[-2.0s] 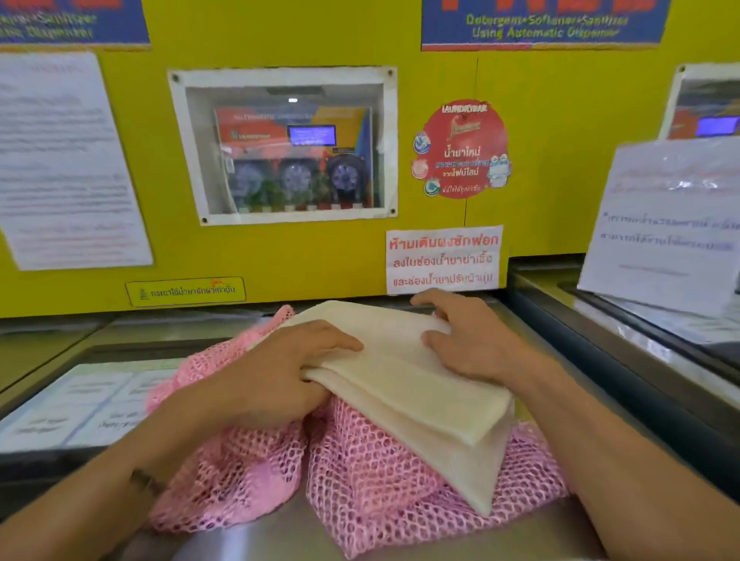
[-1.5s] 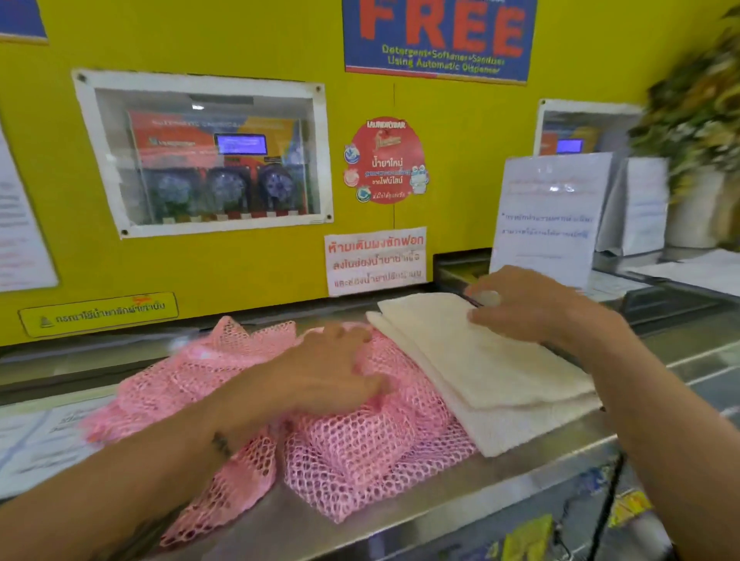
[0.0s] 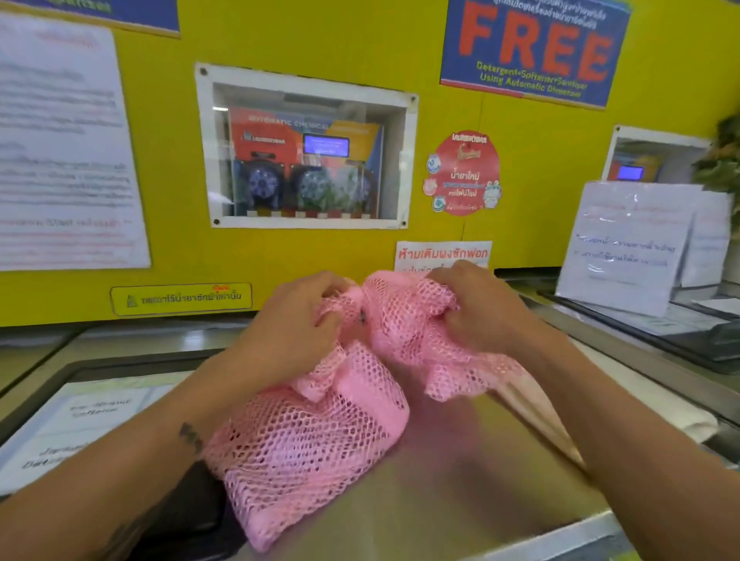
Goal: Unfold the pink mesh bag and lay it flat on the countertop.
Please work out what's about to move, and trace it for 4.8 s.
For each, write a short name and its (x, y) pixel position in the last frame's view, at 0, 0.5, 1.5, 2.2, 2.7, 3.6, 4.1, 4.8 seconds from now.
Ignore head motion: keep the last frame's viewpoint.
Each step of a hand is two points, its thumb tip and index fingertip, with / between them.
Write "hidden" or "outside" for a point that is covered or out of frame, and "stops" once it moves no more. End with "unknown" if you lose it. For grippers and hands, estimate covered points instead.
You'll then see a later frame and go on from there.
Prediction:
pink mesh bag: (312, 422) (338, 429) (249, 419) (224, 439) (178, 418) (171, 422) (126, 427) (187, 432)
pink mesh bag: (430, 330) (455, 330) stops
left hand: (344, 315)/(350, 285) (352, 369)/(347, 355) (222, 378)/(207, 368) (179, 341)/(197, 337) (155, 344)/(182, 333) (159, 344)/(170, 330) outside (169, 389)/(189, 359)
right hand: (448, 312)/(429, 296) (517, 312)/(500, 266) (300, 396)/(276, 375) (314, 346)/(302, 350) (325, 353)/(313, 337) (300, 354)/(275, 362) (295, 387)/(302, 380) (286, 394)/(281, 361)

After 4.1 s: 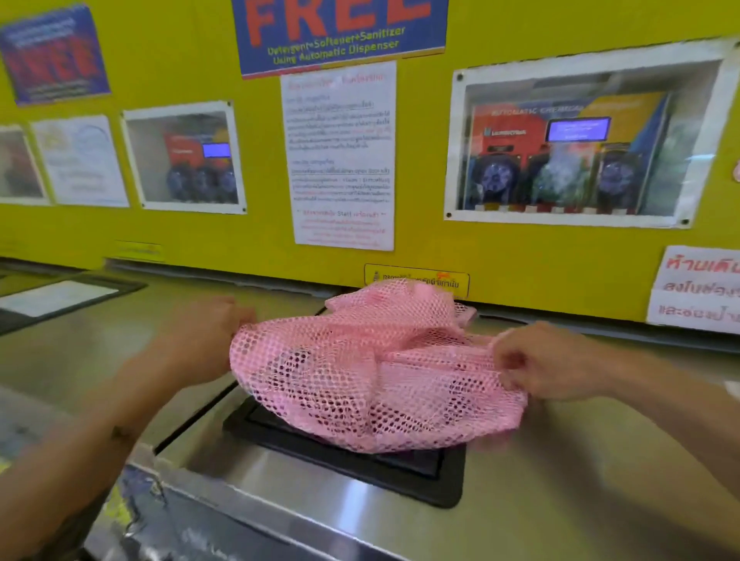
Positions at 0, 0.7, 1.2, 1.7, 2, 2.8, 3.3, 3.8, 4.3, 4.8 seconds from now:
pink mesh bag: (376, 370) (410, 390) (415, 414) (441, 431) (440, 434) (465, 424) (438, 426) (416, 423) (436, 418) (434, 409)
left hand: (254, 342)/(251, 347) (400, 352)/(414, 332) (358, 319)/(361, 300) (361, 344)/(346, 332) (372, 330)/(360, 268) (411, 335)/(428, 303) (356, 320)/(342, 309) (373, 360)/(366, 334) (550, 373)/(542, 339) (537, 375)/(520, 346)
right hand: (508, 385)/(517, 381) (499, 389)/(493, 356) (477, 344)/(477, 313) (530, 352)/(545, 338) (515, 369)/(532, 345) (506, 388)/(497, 355) (536, 373)/(554, 344) (601, 406)/(600, 364) (668, 348)/(640, 341) (574, 319)/(560, 323)

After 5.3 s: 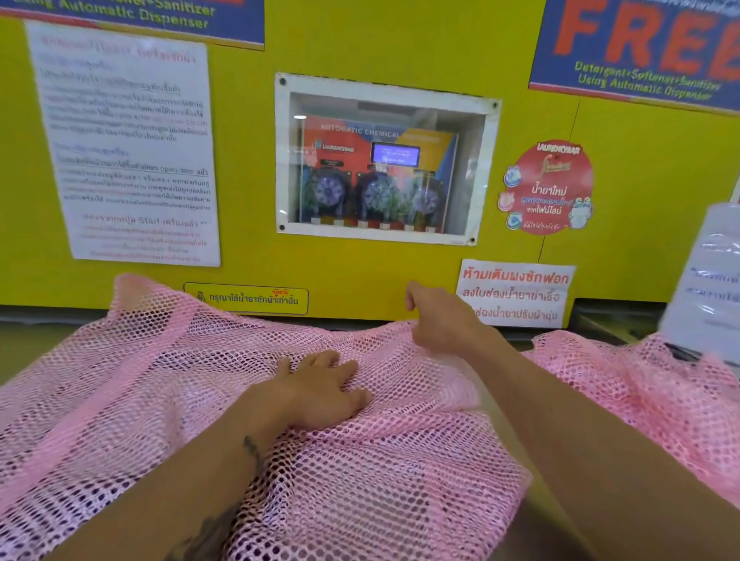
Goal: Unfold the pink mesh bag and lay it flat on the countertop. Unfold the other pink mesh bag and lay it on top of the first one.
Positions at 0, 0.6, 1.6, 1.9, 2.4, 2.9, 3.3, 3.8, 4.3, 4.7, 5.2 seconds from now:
pink mesh bag: (283, 440) (270, 462) (191, 454) (172, 435) (213, 446) (231, 514) (183, 507) (150, 549) outside (330, 520) (330, 520)
pink mesh bag: (647, 393) (647, 393) (647, 393) (647, 393) (647, 393) (647, 393) (647, 393) (647, 393) (647, 393) (647, 393) (666, 426)
left hand: (370, 390)/(356, 358) (362, 385)/(342, 359) (472, 514)/(445, 489) (425, 445)/(409, 465) (411, 474)/(421, 436) (282, 375)/(279, 346) (198, 408)/(199, 381) (158, 401)/(160, 367) (145, 432)/(158, 387) (293, 377)/(293, 328) (566, 373)/(557, 327)
right hand: (422, 332)/(412, 317) (407, 386)/(402, 363) (507, 472)/(479, 453) (470, 458)/(447, 396) (570, 482)/(525, 430) (415, 504)/(416, 432) (296, 433)/(335, 379) (329, 423)/(367, 376) (325, 449)/(355, 390) (444, 384)/(451, 321) (679, 394)/(655, 344)

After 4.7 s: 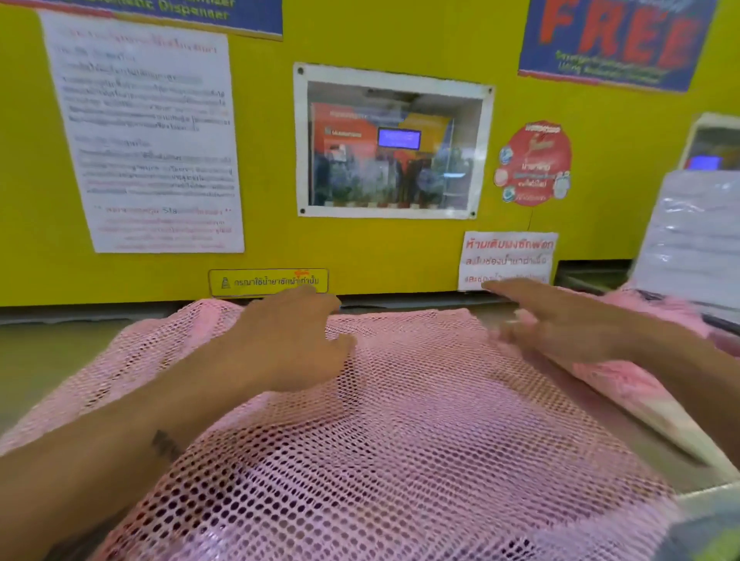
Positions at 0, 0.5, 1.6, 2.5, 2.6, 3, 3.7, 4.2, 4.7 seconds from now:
pink mesh bag: (647, 341) (653, 345) (550, 368) (524, 345) (522, 348) (509, 367) (479, 336) (385, 348) (422, 429)
left hand: (361, 332)/(345, 294) (575, 311)/(561, 278) (477, 323)/(459, 309) (400, 311)/(402, 305) (376, 294)/(383, 294) (393, 285)/(395, 267) (382, 232)/(380, 230) (251, 397)/(251, 381) (352, 309)/(356, 312)
right hand: (485, 326)/(479, 278) (659, 320)/(635, 286) (543, 284)/(534, 283) (492, 234)/(495, 243) (483, 237)/(484, 253) (528, 304)/(495, 287) (524, 328)/(490, 305) (475, 267)/(461, 260) (538, 299)/(533, 316)

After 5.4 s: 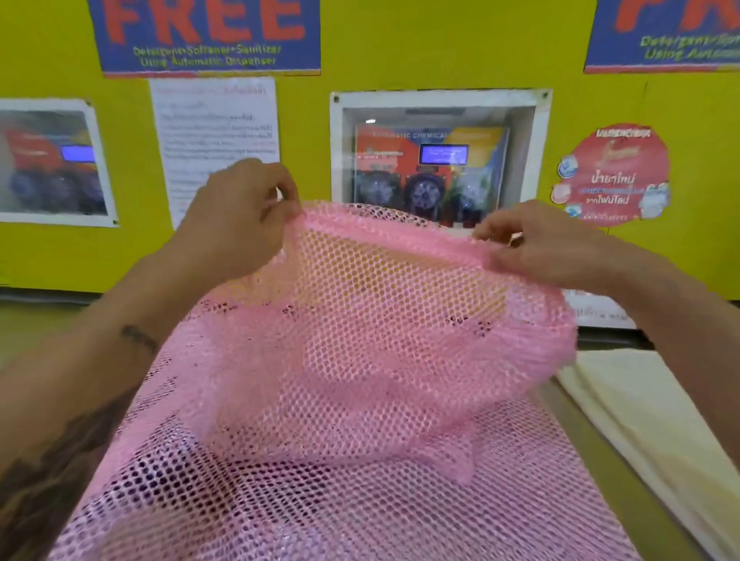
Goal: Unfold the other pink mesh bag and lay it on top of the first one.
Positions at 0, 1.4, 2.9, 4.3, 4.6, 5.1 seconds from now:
pink mesh bag: (376, 335) (394, 406) (391, 348) (340, 318) (400, 450) (411, 434)
left hand: (297, 208)/(297, 213) (349, 301)/(353, 306) (294, 284)/(310, 271) (266, 242)/(279, 253) (317, 281)/(326, 299) (353, 298)/(355, 304)
right hand: (483, 259)/(472, 258) (502, 304)/(492, 310) (515, 327)/(531, 339) (469, 285)/(458, 291) (558, 293)/(515, 288) (493, 308)/(478, 304)

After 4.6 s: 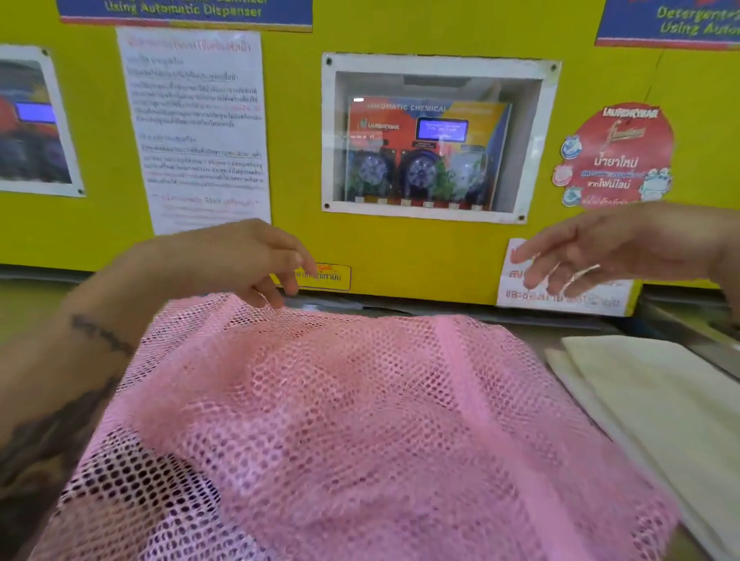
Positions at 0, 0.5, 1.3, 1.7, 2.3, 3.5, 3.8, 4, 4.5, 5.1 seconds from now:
pink mesh bag: (393, 440) (406, 424) (412, 423) (430, 386) (382, 456) (141, 461) (155, 453) (136, 458) (208, 417) (192, 425)
left hand: (306, 260)/(316, 280) (344, 279)/(347, 286) (437, 460)/(415, 431) (423, 317)/(409, 320) (303, 368)/(309, 349) outside outside (10, 434)/(71, 376) outside/(24, 363) outside
right hand: (567, 277)/(517, 272) (490, 293)/(474, 288) (575, 492)/(535, 447) (624, 358)/(615, 366) (495, 450)/(464, 429) (257, 293)/(240, 299) (186, 303)/(196, 316) (138, 341)/(145, 348) (226, 260)/(232, 251) (210, 215)/(222, 216)

